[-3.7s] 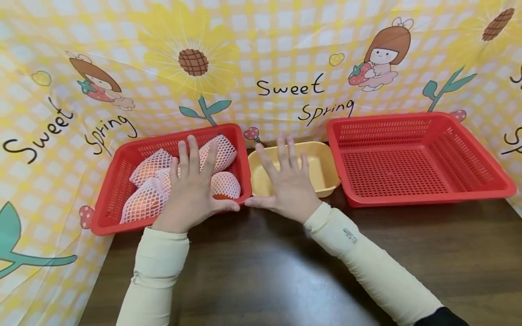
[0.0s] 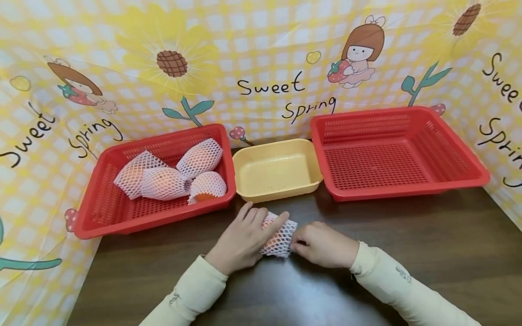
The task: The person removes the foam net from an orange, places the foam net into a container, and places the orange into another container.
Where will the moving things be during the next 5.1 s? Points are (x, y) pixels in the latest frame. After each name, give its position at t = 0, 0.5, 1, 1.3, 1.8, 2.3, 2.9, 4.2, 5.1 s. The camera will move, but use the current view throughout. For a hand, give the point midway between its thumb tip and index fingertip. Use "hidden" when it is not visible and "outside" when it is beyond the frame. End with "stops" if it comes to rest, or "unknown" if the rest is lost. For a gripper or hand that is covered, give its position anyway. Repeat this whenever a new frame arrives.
orange: (272, 236) (266, 238) (263, 240) (267, 242) (301, 220) (308, 232) (313, 228) (336, 133) (330, 143)
white foam net: (278, 235) (269, 236) (261, 239) (261, 240) (252, 202) (259, 152) (259, 166) (264, 170) (264, 170)
left hand: (266, 229) (259, 234) (242, 229) (247, 233) (226, 201) (261, 167) (274, 182) unknown
right hand: (285, 247) (271, 230) (261, 245) (261, 244) (284, 219) (294, 229) (299, 223) (324, 131) (319, 139)

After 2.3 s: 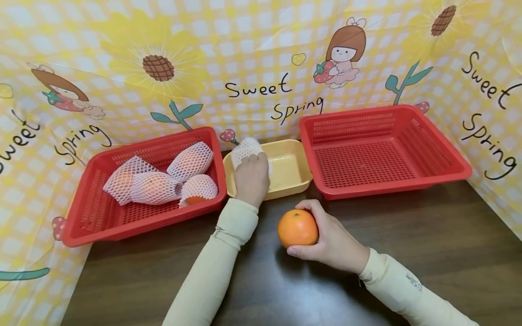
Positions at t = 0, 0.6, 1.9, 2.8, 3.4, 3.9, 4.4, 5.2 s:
orange: (297, 230) (302, 225) (324, 132) (319, 142) (323, 145) stops
white foam net: (247, 153) (248, 167) (251, 171) stops
left hand: (251, 168) (265, 183) unknown
right hand: (284, 228) (288, 222) (313, 131) (308, 138) (307, 122) (312, 130) (274, 160) (203, 176)

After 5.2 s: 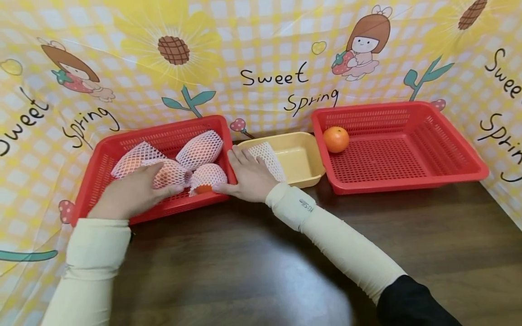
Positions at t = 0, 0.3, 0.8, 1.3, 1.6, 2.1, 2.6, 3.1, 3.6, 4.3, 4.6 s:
orange: (167, 176) (167, 175) (173, 172) (169, 169) (160, 161) (126, 142) (136, 152) (191, 169) (247, 194) (282, 228) (284, 226)
white foam net: (170, 176) (169, 174) (176, 172) (173, 170) (164, 161) (135, 143) (143, 154) (198, 170) (253, 195) (284, 228) (278, 227)
left hand: (166, 175) (153, 174) (168, 174) (161, 171) (152, 161) (127, 146) (137, 155) (186, 172) (238, 196) (274, 228) (271, 217)

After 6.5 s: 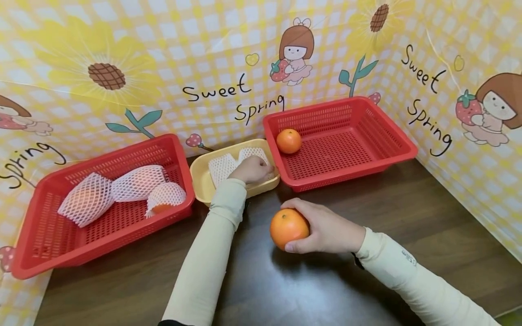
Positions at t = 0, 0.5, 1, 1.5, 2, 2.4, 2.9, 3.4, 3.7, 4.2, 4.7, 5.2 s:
orange: (290, 229) (309, 135) (310, 118) (310, 135) stops
orange: (166, 200) (166, 200) (166, 200) (166, 200) (166, 200) (166, 200) (166, 200) (166, 200) (166, 200) (160, 193) (162, 194) (157, 189)
left hand: (258, 170) (281, 155) (287, 159) (287, 161) unknown
right hand: (274, 227) (294, 135) (301, 116) (300, 131) (301, 132) (303, 114) (302, 147) (255, 178) (205, 182) (163, 186) unknown

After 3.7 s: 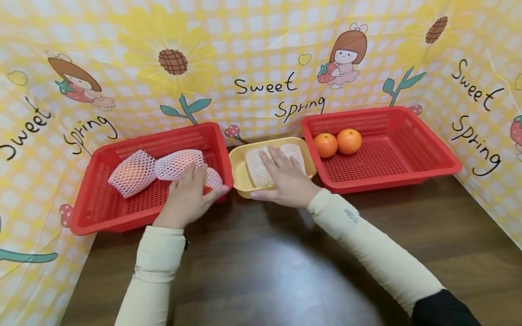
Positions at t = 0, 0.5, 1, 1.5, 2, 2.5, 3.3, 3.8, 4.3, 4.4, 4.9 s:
orange: (211, 179) (203, 177) (203, 179) (199, 174) (173, 167) (214, 197) (289, 243) (300, 232) (324, 230) stops
white foam net: (212, 178) (204, 177) (206, 179) (202, 174) (179, 170) (217, 202) (289, 247) (293, 233) (259, 152) (255, 138) (264, 160)
left hand: (211, 175) (190, 173) (194, 176) (191, 172) (173, 165) (213, 196) (279, 230) (278, 228) (243, 165) (243, 154) (274, 172)
right hand: (248, 172) (206, 171) unknown

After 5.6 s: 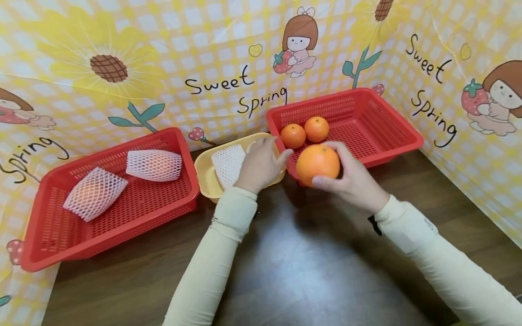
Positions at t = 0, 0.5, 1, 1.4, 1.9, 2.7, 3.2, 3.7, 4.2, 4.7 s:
orange: (317, 166) (306, 142) (299, 150) (299, 150) (298, 154) stops
orange in white foam net: (154, 165) (154, 165) (154, 165) (154, 165) (154, 165) (160, 165) (158, 176) (161, 184) (165, 185) (141, 173)
left hand: (274, 147) (291, 154) (292, 154) (292, 153) (282, 167) (155, 154) (150, 165) (155, 183) (159, 182) (140, 170)
right hand: (305, 163) (297, 141) (291, 147) (289, 149) (281, 140) (167, 178) stops

